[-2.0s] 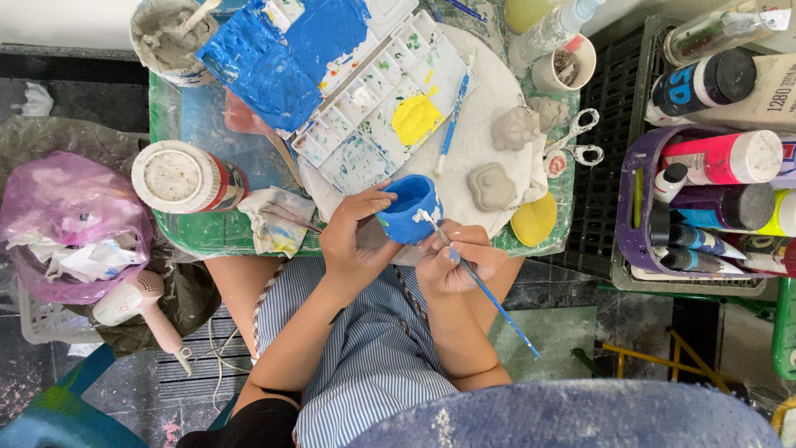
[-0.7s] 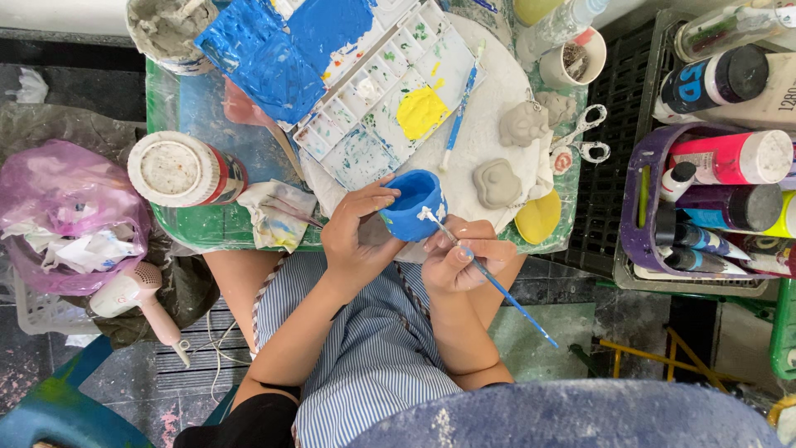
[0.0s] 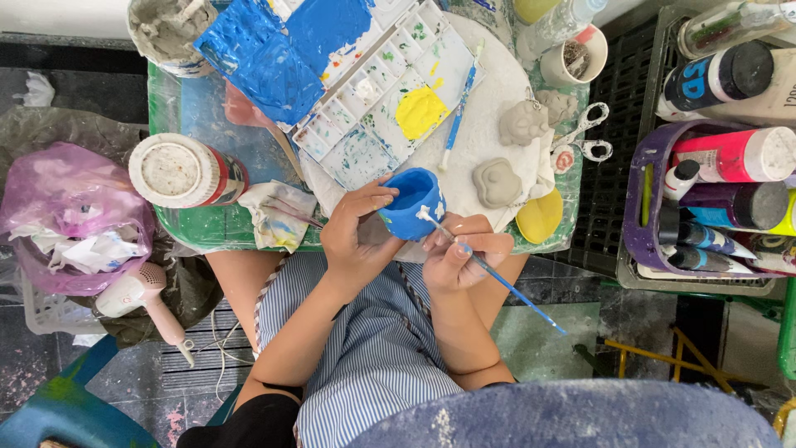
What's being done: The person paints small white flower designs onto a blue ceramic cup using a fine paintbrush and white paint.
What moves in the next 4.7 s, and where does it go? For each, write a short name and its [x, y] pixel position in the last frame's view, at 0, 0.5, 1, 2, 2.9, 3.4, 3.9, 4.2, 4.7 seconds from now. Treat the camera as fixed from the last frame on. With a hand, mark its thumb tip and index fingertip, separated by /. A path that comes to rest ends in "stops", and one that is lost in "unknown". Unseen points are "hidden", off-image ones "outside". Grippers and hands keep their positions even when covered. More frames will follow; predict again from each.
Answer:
long thin blue paintbrush: [494, 274] [511, 258] [533, 237] [524, 234] [525, 231] [520, 241] stops
right hand: [461, 250]/[470, 239] [475, 245]/[479, 232] [477, 226]/[494, 222] [472, 220]/[485, 218] [480, 219]/[490, 218] stops

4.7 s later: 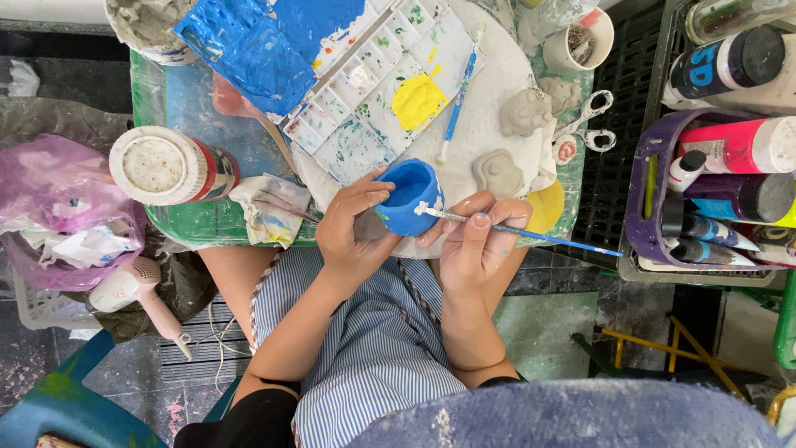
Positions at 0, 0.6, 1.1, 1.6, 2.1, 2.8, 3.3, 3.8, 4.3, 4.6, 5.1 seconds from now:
long thin blue paintbrush: [520, 233] [518, 232] [523, 232] [520, 226] [532, 229] [516, 247] [518, 246] [518, 247] [518, 244] [521, 252] [524, 259]
right hand: [481, 215]/[489, 215] [475, 214]/[487, 214] [485, 213]/[493, 213] [477, 209]/[485, 211] [490, 212]/[498, 212] [469, 223]/[489, 222] [476, 225]/[492, 220] [473, 223]/[490, 221] [477, 222]/[493, 219] [474, 229]/[493, 225] [462, 232]/[486, 225]

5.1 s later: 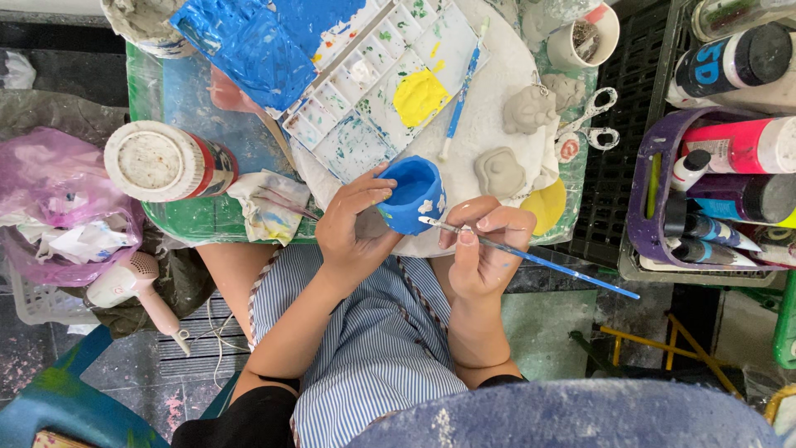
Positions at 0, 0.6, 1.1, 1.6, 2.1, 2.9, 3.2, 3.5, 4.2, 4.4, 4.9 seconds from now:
long thin blue paintbrush: [526, 256] [531, 252] [532, 249] [530, 239] [537, 238] [528, 246] [523, 246] [527, 244] [535, 243] [527, 244] [523, 246]
right hand: [463, 229]/[487, 222] [472, 227]/[494, 221] [472, 223]/[494, 217] [479, 216]/[497, 211] [487, 213]/[505, 209] [474, 222]/[496, 216] [465, 222]/[486, 219] [474, 221]/[495, 217] [481, 219]/[499, 217] [475, 223]/[495, 219] [467, 221]/[489, 218]

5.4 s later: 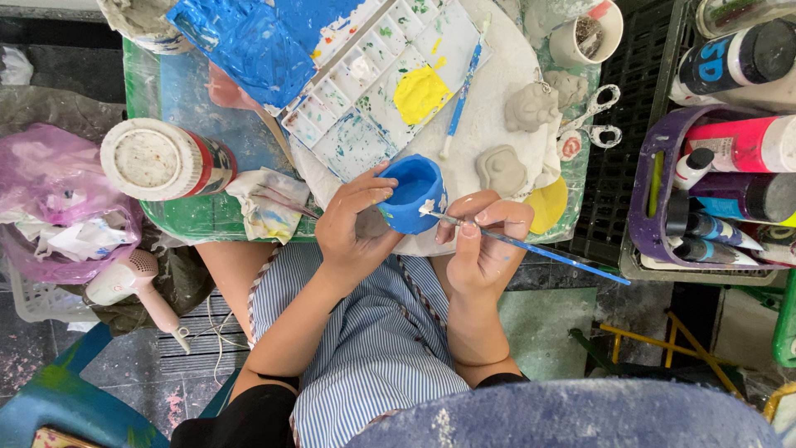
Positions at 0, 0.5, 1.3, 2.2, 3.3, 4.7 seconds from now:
blue ceramic cup: [410, 195] [411, 194] [409, 204] [379, 189] [372, 188] [397, 200]
long thin blue paintbrush: [524, 245] [530, 244] [532, 232] [539, 225] [535, 216] [517, 204]
left hand: [416, 214]/[385, 190] [416, 213]/[384, 189] [402, 226]/[390, 170] [376, 210]/[353, 178] [367, 210]/[348, 163] [388, 221]/[376, 176]
right hand: [466, 221]/[487, 218] [473, 219]/[495, 216] [513, 204]/[518, 197] [513, 189]/[518, 181] [500, 201]/[495, 194] [463, 205]/[460, 194]

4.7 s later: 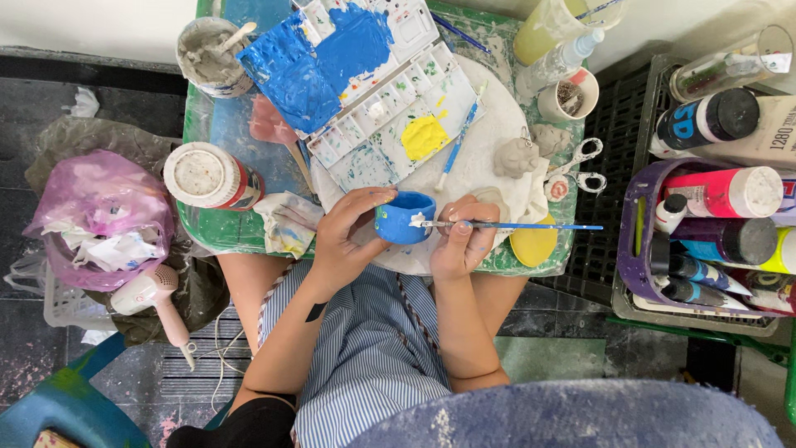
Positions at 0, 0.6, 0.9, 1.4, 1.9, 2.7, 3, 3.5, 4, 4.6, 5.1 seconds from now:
blue ceramic cup: [405, 218] [406, 220] [406, 219] [406, 219] [405, 220] [406, 220] [407, 220] [407, 220] [406, 221] [403, 221] [380, 204]
long thin blue paintbrush: [507, 225] [507, 228] [506, 227] [509, 228] [507, 226] [508, 228] [508, 228] [508, 227] [519, 228] [530, 246] [489, 266]
left hand: [397, 238]/[389, 196] [397, 239]/[391, 196] [396, 238]/[391, 196] [395, 239]/[391, 196] [396, 239]/[391, 197] [396, 240]/[391, 198] [397, 240]/[391, 198] [397, 240]/[391, 198] [396, 240]/[390, 198] [394, 239]/[388, 202] [382, 227]/[357, 202]

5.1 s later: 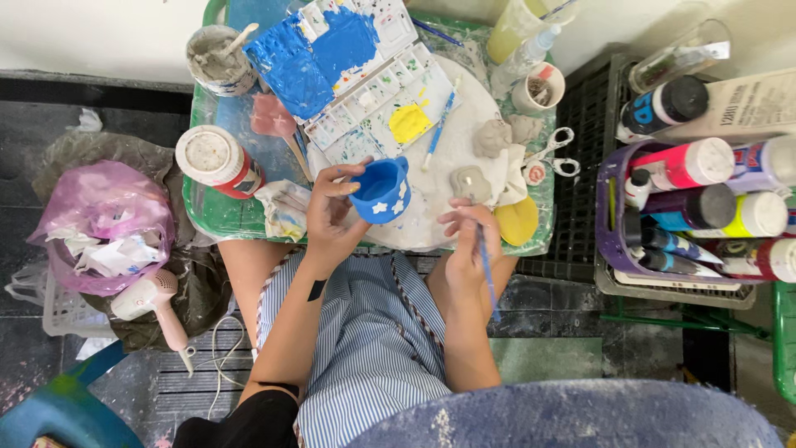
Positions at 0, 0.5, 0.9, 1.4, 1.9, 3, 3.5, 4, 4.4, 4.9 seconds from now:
blue ceramic cup: [379, 190] [380, 221] [374, 192] [382, 200] [384, 208] [394, 187] stops
long thin blue paintbrush: [483, 249] [468, 247] [459, 248] [486, 238] [508, 242] [477, 249] [476, 249] [473, 258] [464, 253] [467, 249]
left hand: [381, 213]/[358, 187] [374, 238]/[360, 194] [367, 203]/[368, 190] [381, 219]/[357, 180] [388, 225]/[363, 181] [398, 204]/[374, 182] [401, 207]/[376, 187] [397, 200]/[364, 186] [399, 202]/[366, 187] [403, 203]/[367, 186]
right hand: [469, 218]/[469, 209] [424, 219]/[446, 215] [416, 221]/[438, 214] [464, 208]/[460, 197] [483, 217]/[476, 203] [450, 235]/[452, 228] [447, 232]/[458, 225] [447, 241]/[462, 236] [432, 232]/[448, 228] [436, 229]/[450, 224]

